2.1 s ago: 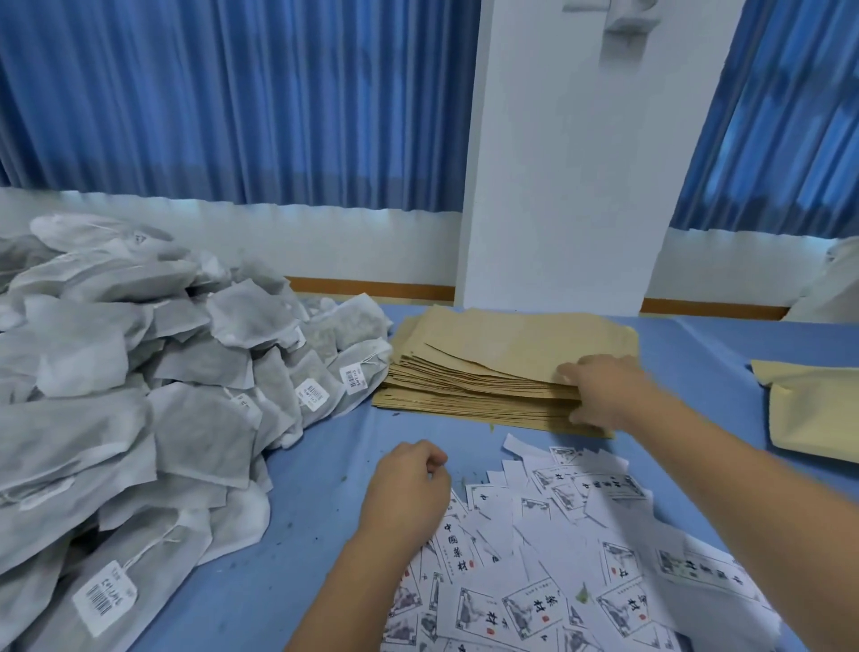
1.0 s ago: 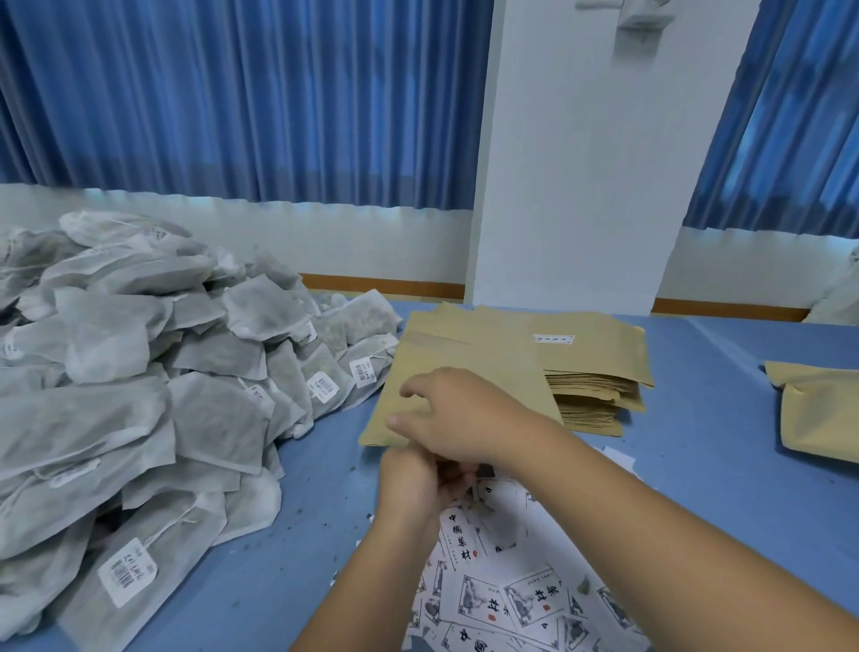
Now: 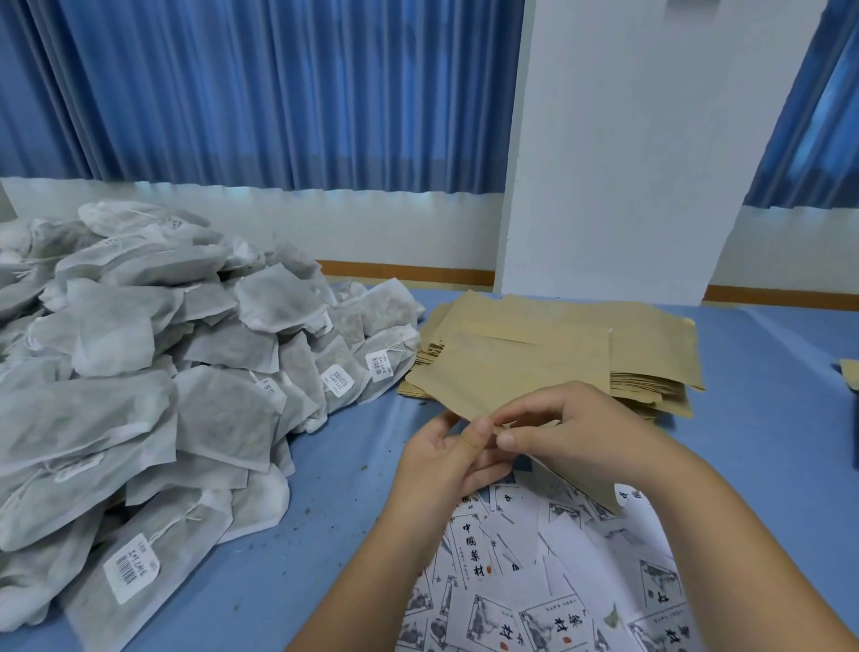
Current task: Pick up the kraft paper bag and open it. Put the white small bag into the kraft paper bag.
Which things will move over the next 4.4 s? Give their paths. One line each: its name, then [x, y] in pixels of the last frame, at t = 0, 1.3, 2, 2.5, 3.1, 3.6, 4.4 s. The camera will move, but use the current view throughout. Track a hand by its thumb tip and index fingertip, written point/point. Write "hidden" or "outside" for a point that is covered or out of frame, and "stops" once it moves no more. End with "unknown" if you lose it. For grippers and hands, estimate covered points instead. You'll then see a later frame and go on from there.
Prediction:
kraft paper bag: [523, 380] [508, 379] [510, 382] [479, 385] [486, 381] [498, 378] [449, 383]
white sachet: [83, 417] [83, 417] [83, 417] [83, 417] [83, 417] [83, 417] [36, 426]
left hand: [496, 413]/[491, 405] [479, 413]/[488, 413] [456, 443]/[488, 430] [432, 432]/[443, 430] [406, 450]/[414, 433] [447, 456]/[444, 442] [139, 426]/[168, 326]
right hand: [494, 438]/[482, 420] [483, 399]/[492, 413] [489, 392]/[498, 407] [453, 437]/[444, 417] [478, 405]/[472, 410] [498, 392]/[487, 387] [438, 394]/[433, 381]

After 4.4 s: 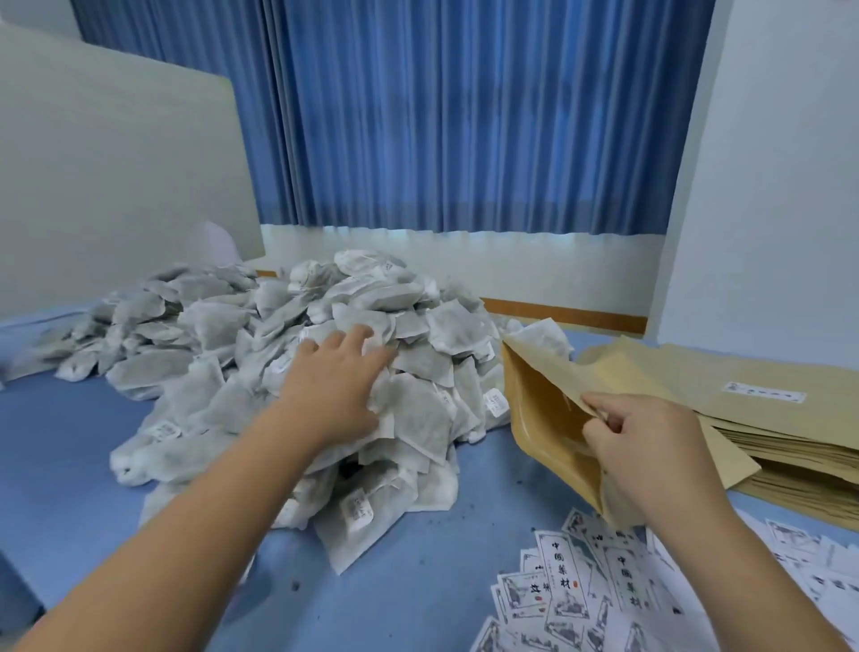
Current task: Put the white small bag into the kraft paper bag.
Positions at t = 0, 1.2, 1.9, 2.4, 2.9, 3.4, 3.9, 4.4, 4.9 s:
kraft paper bag: [617, 417] [637, 414] [705, 436] [675, 441] [660, 436] [618, 439] [614, 444] [622, 443] [634, 440]
white sachet: [329, 397] [509, 386] [597, 442] [595, 423] [594, 429] [576, 433] [575, 439] [583, 438] [602, 453]
white sachet: [420, 414] [420, 414] [420, 414] [420, 414] [420, 414] [420, 414] [420, 414] [446, 411] [559, 413]
white sachet: [343, 438] [343, 438] [343, 438] [343, 438] [343, 438] [343, 438] [359, 437] [374, 437] [472, 490]
left hand: [375, 409]/[397, 341] [511, 413]/[529, 364] [611, 436]/[583, 433] [597, 418]/[573, 428] [585, 465]/[578, 429] [486, 440]/[517, 417] [378, 435]/[435, 374] [402, 390]/[446, 375] [496, 398]/[517, 378]
right hand: [607, 424]/[600, 413] [619, 414]/[593, 395] [619, 399]/[602, 378] [612, 393]/[595, 379] [629, 386]/[606, 371] [611, 396]/[588, 380] [603, 403]/[581, 386] [610, 401]/[587, 388] [627, 399]/[603, 384]

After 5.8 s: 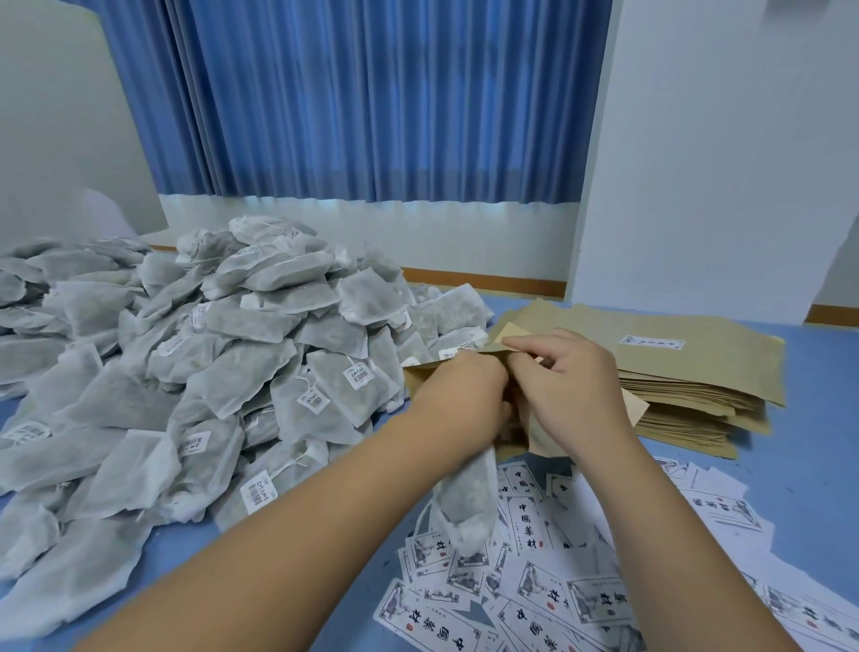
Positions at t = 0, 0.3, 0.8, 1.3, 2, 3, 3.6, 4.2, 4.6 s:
kraft paper bag: [526, 397] [534, 393] [526, 395] [525, 387] [521, 393] [525, 397] [513, 391] [513, 373] [542, 362]
white sachet: [496, 406] [505, 409] hidden hidden [509, 383] [531, 386] hidden hidden hidden
white sachet: [464, 491] [448, 478] [506, 436] [518, 418] [516, 405] [523, 406] hidden hidden hidden
white sachet: [349, 386] [349, 386] [349, 386] [349, 386] [349, 386] [374, 375] [512, 421] hidden hidden
left hand: [499, 395]/[494, 399] [484, 361]/[477, 352] [485, 405]/[484, 397] [520, 430]/[515, 402] [475, 408]/[495, 415] [362, 392]/[383, 355] [495, 419]/[505, 388] [516, 361]/[521, 363] [556, 366]/[563, 355]
right hand: [515, 355]/[494, 339] [526, 353]/[503, 337] [531, 350]/[510, 336] [533, 350]/[509, 336] [531, 343]/[512, 332] [527, 347]/[506, 336] [522, 347]/[503, 335] [529, 317]/[507, 318] [557, 308]/[536, 292]

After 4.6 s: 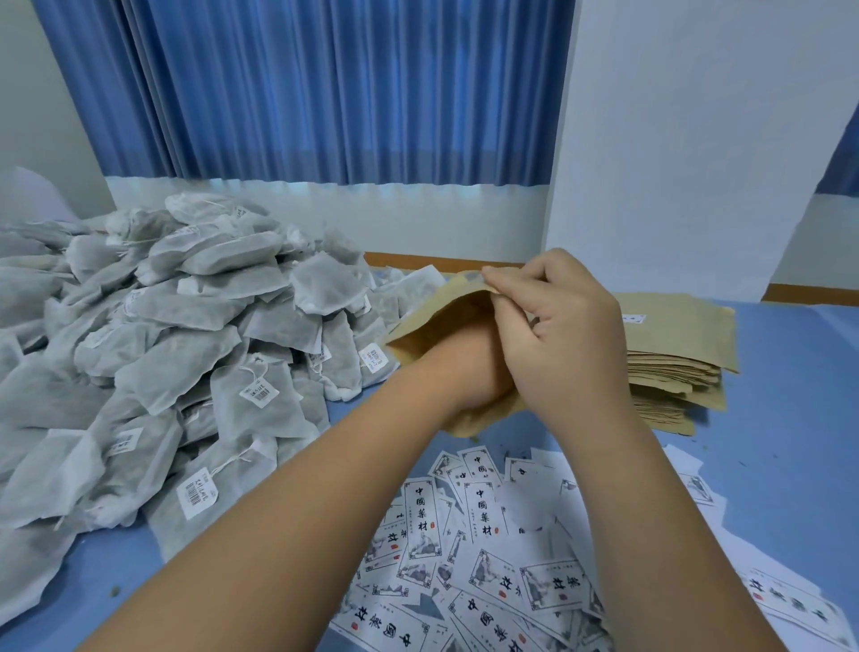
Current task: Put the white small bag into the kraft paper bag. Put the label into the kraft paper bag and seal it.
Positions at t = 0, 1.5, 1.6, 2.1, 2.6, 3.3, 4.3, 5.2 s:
kraft paper bag: [490, 343] [511, 346] [513, 345] [508, 345] [505, 357] [497, 473] [497, 484] [509, 499]
left hand: [511, 347]/[519, 335] [492, 390]/[506, 391] [499, 389]/[511, 391] [508, 392]/[515, 393] [451, 391]/[450, 342] [392, 549]/[484, 472] [485, 638]/[508, 557] [396, 613]/[434, 606]
right hand: [505, 284]/[483, 267] [533, 320]/[512, 305] [536, 316]/[518, 302] [528, 318]/[506, 302] [521, 324]/[500, 307] [519, 550]/[487, 486] outside/[528, 643] outside/[529, 612]

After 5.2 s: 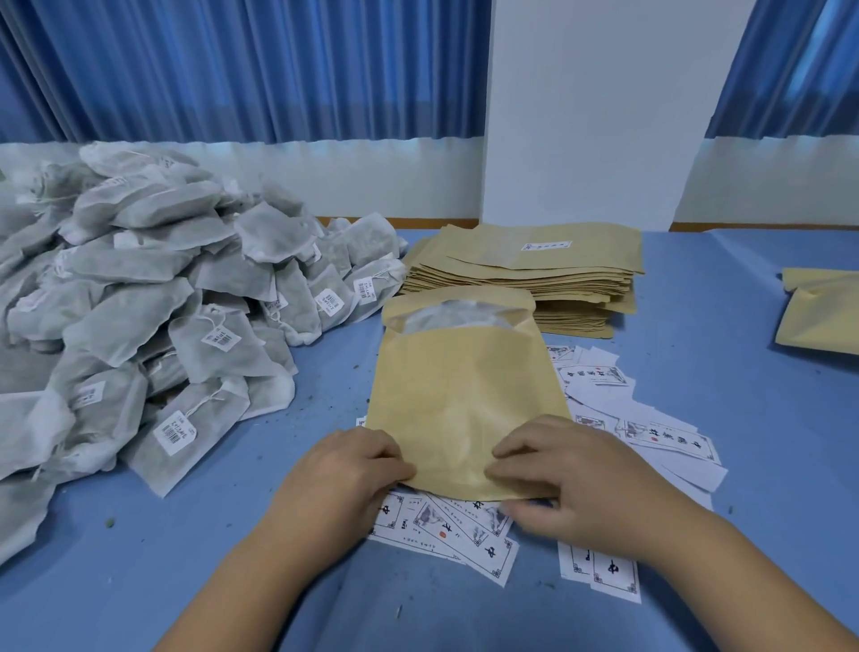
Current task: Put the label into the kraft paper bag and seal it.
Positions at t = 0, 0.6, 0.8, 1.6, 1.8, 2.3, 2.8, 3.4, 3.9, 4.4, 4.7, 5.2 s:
kraft paper bag: [463, 393] [463, 384] [469, 382] [462, 386] [451, 382] [443, 391] [435, 398] [432, 398] [434, 397] [439, 398] [438, 397] [448, 401]
left hand: [377, 499]/[409, 485] [387, 473]/[390, 463] [387, 483]/[386, 478] [385, 456]/[380, 472] [368, 454]/[362, 465] [378, 475]/[382, 482] [408, 483]/[403, 483] [438, 473]/[428, 492] [405, 459]/[407, 467] [436, 476]/[431, 482] [434, 482]/[425, 493] [392, 492]/[394, 490]
right hand: [503, 499]/[485, 473] [499, 454]/[490, 461] [509, 439]/[501, 450] [533, 450]/[523, 446] [529, 456]/[516, 442] [510, 468]/[504, 467] [498, 474]/[489, 474] [480, 474]/[474, 483] [510, 460]/[499, 453] [499, 472]/[492, 487] [501, 481]/[482, 494] [530, 487]/[504, 485]

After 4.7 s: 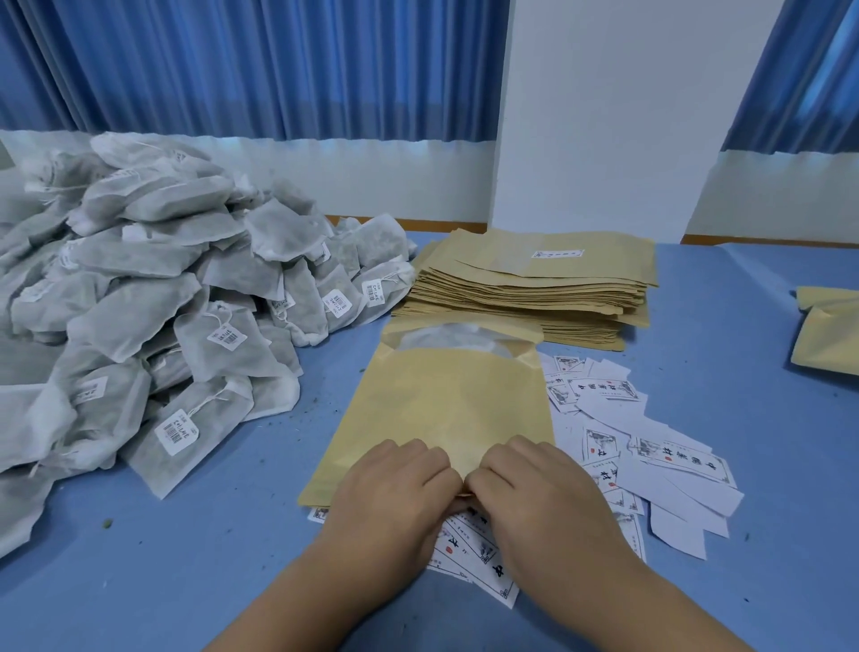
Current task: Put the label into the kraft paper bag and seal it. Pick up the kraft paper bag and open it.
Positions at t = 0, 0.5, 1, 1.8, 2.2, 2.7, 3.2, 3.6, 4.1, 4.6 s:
kraft paper bag: [450, 407] [460, 411] [468, 410] [468, 411] [469, 408] [468, 409] [579, 407] outside outside outside
left hand: [442, 495]/[433, 507] [398, 503]/[401, 502] [396, 487]/[412, 482] [426, 482]/[414, 496] [388, 466]/[395, 473] [369, 433]/[395, 423] [521, 499]/[524, 426] outside outside [509, 287]/[519, 284]
right hand: [513, 498]/[493, 511] [542, 505]/[515, 502] [540, 497]/[524, 503] [504, 500]/[490, 507] [510, 504]/[499, 492] [573, 402]/[587, 385] [771, 533]/[729, 439] outside outside [695, 319]/[697, 320]

